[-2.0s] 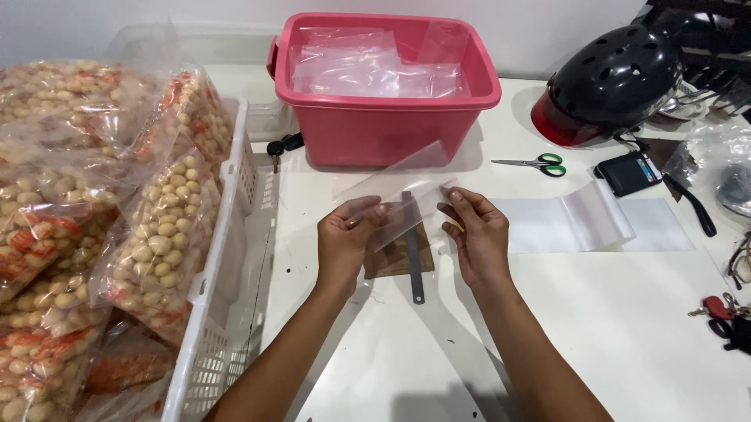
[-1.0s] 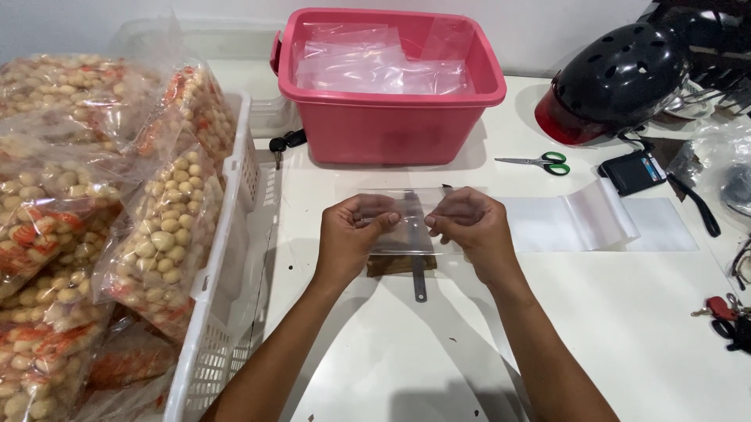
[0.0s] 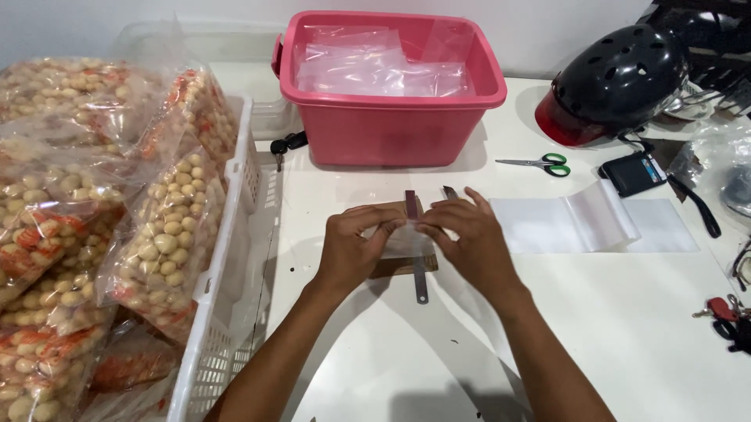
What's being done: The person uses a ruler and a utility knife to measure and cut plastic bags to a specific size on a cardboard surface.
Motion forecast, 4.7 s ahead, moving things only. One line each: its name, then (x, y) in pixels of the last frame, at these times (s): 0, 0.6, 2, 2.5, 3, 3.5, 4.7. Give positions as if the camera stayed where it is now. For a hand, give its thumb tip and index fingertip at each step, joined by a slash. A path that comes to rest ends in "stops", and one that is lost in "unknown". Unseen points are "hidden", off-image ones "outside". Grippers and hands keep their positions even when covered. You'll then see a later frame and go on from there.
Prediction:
clear plastic bag: (407, 234) (434, 148) hidden hidden hidden hidden hidden
steel ruler: (417, 250) (417, 250) (410, 245) (414, 328) (395, 348) stops
yellow utility knife: (452, 196) (452, 196) (452, 196) (452, 196) (452, 196) (455, 218) (538, 216)
long folded plastic strip: (598, 222) (598, 222) (598, 222) (598, 222) (598, 222) (593, 224) (528, 231)
left hand: (399, 220)/(408, 218) (358, 217)/(358, 198) (378, 241)/(376, 223) stops
right hand: (420, 227)/(420, 223) (483, 163)/(488, 157) (398, 270)/(399, 246) (422, 335)/(423, 340) (439, 257)/(465, 226) (455, 240)/(458, 236) (392, 250)/(387, 233)

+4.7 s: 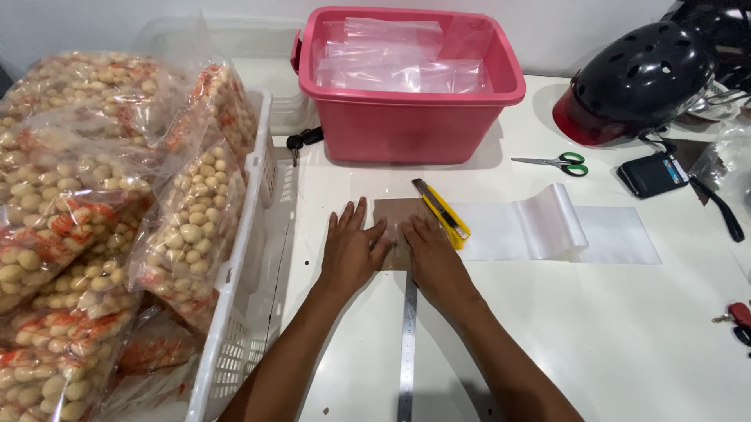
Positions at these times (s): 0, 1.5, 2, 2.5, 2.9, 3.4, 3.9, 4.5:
long folded plastic strip: (546, 229) (581, 227) (597, 224) (631, 229) (645, 235) (685, 241) stops
left hand: (390, 236)/(386, 220) (376, 240)/(366, 222) (370, 239)/(359, 220) (369, 240)/(359, 220) (368, 241)/(359, 220) (414, 242)/(420, 229) (412, 253)/(410, 238) (400, 244)/(392, 225)
right hand: (407, 246)/(401, 229) (493, 231)/(520, 216) (506, 230)/(537, 218) (529, 231)/(559, 222) (544, 238)/(571, 226) (529, 239)/(551, 223) (522, 239)/(544, 223) (529, 245)/(561, 231)

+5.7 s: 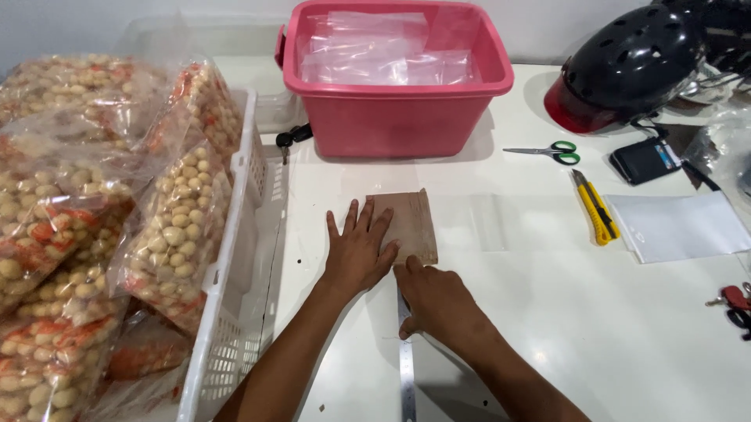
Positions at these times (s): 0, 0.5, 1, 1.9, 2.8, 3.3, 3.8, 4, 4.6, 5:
steel ruler: (406, 342) hidden hidden (413, 238) stops
yellow utility knife: (595, 207) (595, 207) (595, 207) (595, 207) (595, 207) (588, 188) (520, 192) (461, 214) (437, 207) (433, 207)
left hand: (395, 242)/(389, 211) (397, 241)/(389, 210) (397, 242)/(389, 212) (397, 247)/(408, 228) (414, 229)/(411, 205) (424, 247)/(416, 207) (426, 256)/(415, 205) (427, 259)/(414, 206) stops

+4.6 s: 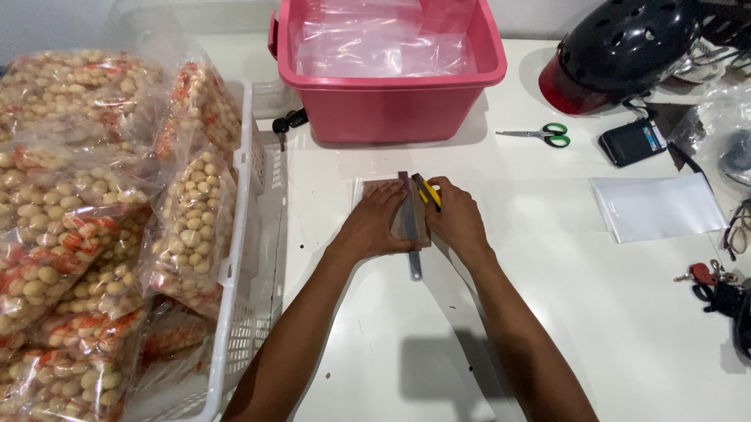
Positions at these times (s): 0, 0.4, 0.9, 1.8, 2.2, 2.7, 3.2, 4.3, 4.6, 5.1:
yellow utility knife: (432, 197) (428, 196) (423, 194) (438, 243) (425, 199) (422, 196) (430, 246) (481, 187) (506, 190) (489, 182)
left hand: (422, 247)/(408, 191) (422, 247)/(409, 191) (422, 251)/(408, 193) (423, 253)/(407, 193) (421, 251)/(407, 192) (421, 252)/(407, 194) (420, 252)/(405, 194) (422, 251)/(407, 192) (422, 250)/(407, 190) (378, 196)/(351, 155)
right hand: (431, 205)/(431, 185) (429, 206)/(428, 186) (422, 207)/(417, 188) (446, 256)/(436, 236) (428, 209)/(426, 188) (424, 206)/(422, 185) (439, 258)/(428, 245) (438, 216)/(472, 194) (458, 218)/(495, 198) (478, 203)/(477, 185)

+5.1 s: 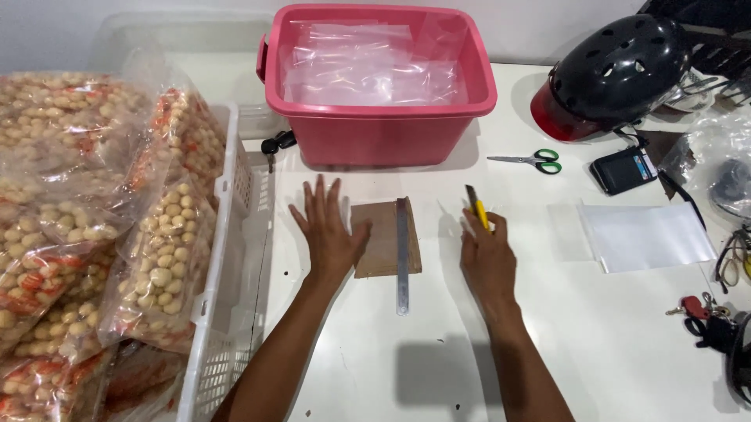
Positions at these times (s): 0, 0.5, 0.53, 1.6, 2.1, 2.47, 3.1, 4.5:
yellow utility knife: (479, 211) (456, 221) (454, 221) (462, 218) stops
clear plastic bag: (370, 237) (365, 236) (365, 235) (386, 226) (386, 227) (387, 228) (387, 219) (385, 225)
left hand: (367, 221)/(340, 180) (328, 209)/(313, 186) (326, 208)/(319, 191) (352, 218)/(364, 210) (354, 216)/(358, 210) (357, 217)/(358, 217) (341, 215)/(355, 211) (353, 224)/(358, 219)
right hand: (468, 231)/(467, 212) (448, 232)/(444, 216) (447, 231)/(443, 217) (418, 225)/(419, 221) (419, 223)/(421, 223) (419, 221)/(421, 221) (429, 215)/(429, 213) (426, 228)/(420, 220)

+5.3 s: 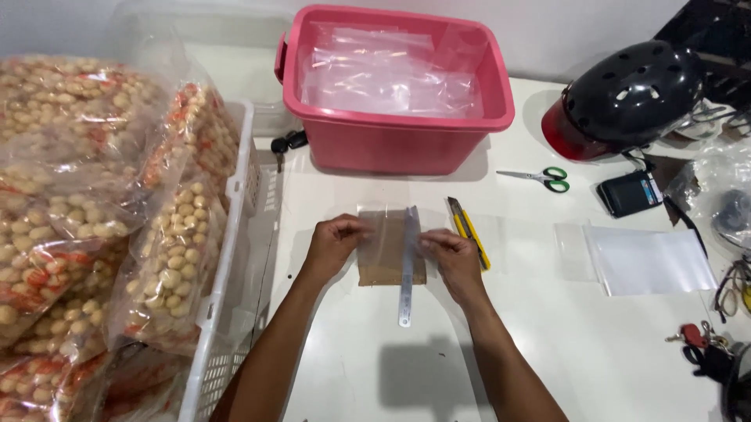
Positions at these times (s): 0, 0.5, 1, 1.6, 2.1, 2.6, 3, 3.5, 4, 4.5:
left hand: (366, 236)/(370, 228) (373, 239)/(367, 230) (365, 228)/(363, 227) (371, 243)/(372, 243) (358, 221)/(359, 206) (368, 236)/(366, 216) (376, 240)/(376, 223) stops
right hand: (420, 243)/(418, 234) (412, 252)/(421, 224) (411, 262)/(424, 224) (410, 259)/(432, 209) (409, 266)/(426, 218) (422, 243)/(439, 211) (419, 243)/(427, 228) (414, 243)/(419, 232) (416, 243)/(425, 225) (432, 232)/(436, 223)

